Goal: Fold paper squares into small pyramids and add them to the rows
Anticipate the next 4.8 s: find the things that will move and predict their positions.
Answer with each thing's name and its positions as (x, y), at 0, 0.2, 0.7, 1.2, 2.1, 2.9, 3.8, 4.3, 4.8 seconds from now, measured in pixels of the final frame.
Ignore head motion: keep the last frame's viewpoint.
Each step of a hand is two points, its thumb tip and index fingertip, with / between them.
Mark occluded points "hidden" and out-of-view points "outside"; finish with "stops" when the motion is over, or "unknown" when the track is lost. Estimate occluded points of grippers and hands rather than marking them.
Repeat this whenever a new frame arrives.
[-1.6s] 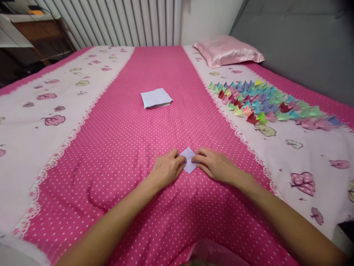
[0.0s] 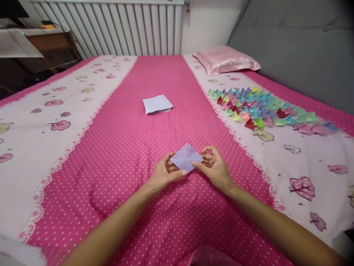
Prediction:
lavender folded origami paper: (187, 158) (185, 160) (184, 166) (184, 175) (180, 169) (189, 169) (191, 171) (190, 173) (190, 175)
left hand: (187, 172)/(181, 157) (190, 171)/(183, 162) (190, 174)/(189, 169) (185, 175)/(188, 174) (187, 171)/(186, 173) (187, 171)/(188, 165) (182, 181)/(191, 179) (182, 185)/(195, 183) (190, 181)/(190, 172)
right hand: (194, 162)/(202, 153) (193, 167)/(202, 160) (191, 173)/(188, 165) (192, 173)/(187, 168) (195, 170)/(193, 172) (193, 169)/(190, 163) (194, 172)/(194, 167) (194, 174)/(192, 171) (194, 175)/(192, 176)

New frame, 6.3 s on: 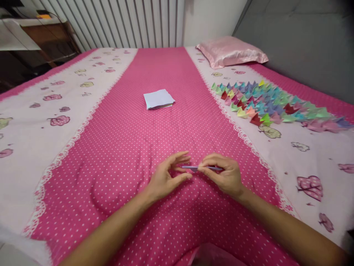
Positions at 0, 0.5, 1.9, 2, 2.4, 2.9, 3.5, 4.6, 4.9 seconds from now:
left hand: (192, 176)/(191, 158) (188, 166)/(192, 167) (183, 163)/(188, 166) (184, 164)/(189, 167) (186, 164)/(190, 167) (186, 165)/(191, 168) (185, 165)/(189, 168) stops
right hand: (199, 168)/(199, 170) (196, 181)/(193, 167) (194, 174)/(189, 169) (194, 174)/(189, 169) (194, 175)/(189, 169) (194, 174)/(189, 170) (195, 178)/(189, 170) stops

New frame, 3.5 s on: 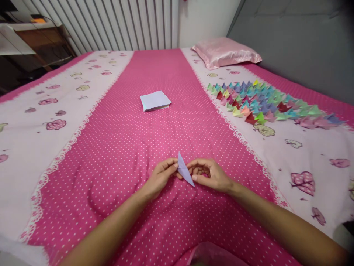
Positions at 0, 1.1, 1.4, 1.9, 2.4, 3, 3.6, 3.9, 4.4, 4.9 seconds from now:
left hand: (181, 165)/(186, 168) (181, 164)/(184, 167) (181, 164)/(185, 167) (181, 164)/(185, 168) (185, 167)/(184, 168) (185, 167)/(186, 168) (186, 169)/(181, 168) stops
right hand: (192, 178)/(185, 171) (194, 179)/(184, 171) (194, 179)/(185, 171) (193, 179)/(184, 171) (191, 177)/(186, 166) (189, 173)/(187, 163) (194, 167)/(194, 167) (194, 167)/(193, 167) (195, 167)/(194, 168) (197, 169)/(194, 171)

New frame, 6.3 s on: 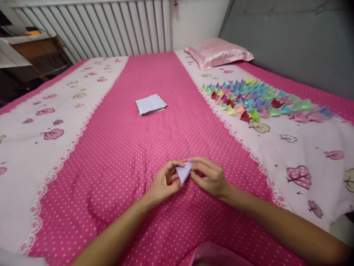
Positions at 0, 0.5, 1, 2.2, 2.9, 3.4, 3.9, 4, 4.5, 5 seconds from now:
lavender folded origami paper: (184, 171) (182, 173) (183, 172) (188, 163) (184, 160) (183, 161) (184, 165) (182, 163) (181, 166) (179, 169)
left hand: (188, 181)/(187, 167) (185, 178)/(185, 162) (181, 178)/(185, 162) (187, 174)/(186, 154) (188, 170)/(183, 152) (191, 170)/(186, 158) (189, 170)/(190, 159) (186, 166)/(189, 162) (186, 167)/(189, 165) (185, 167)/(187, 164)
right hand: (194, 169)/(191, 172) (190, 173)/(187, 175) (189, 176)/(183, 176) (189, 168)/(183, 164) (188, 163)/(181, 156) (189, 161)/(186, 161) (188, 159)/(190, 165) (187, 162)/(191, 162) (189, 165)/(186, 161) (193, 167)/(183, 166)

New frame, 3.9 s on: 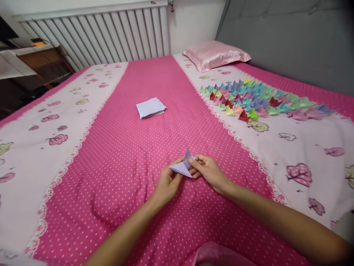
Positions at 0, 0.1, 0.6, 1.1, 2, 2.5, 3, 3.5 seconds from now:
lavender folded origami paper: (184, 166) (183, 164) (181, 167) (179, 170) (175, 174) (176, 180) (175, 173) (183, 165)
left hand: (189, 171)/(189, 160) (186, 167)/(189, 162) (186, 168)/(189, 166) (185, 168)/(187, 165) (184, 169)/(183, 169) (185, 173)/(186, 170) (182, 172)/(184, 170) (178, 162)/(181, 170)
right hand: (188, 160)/(190, 165) (187, 163)/(191, 163) (188, 166)/(186, 161) (192, 168)/(183, 166) (196, 172)/(190, 175) (190, 169)/(189, 169) (189, 168)/(188, 170) (190, 166)/(189, 166)

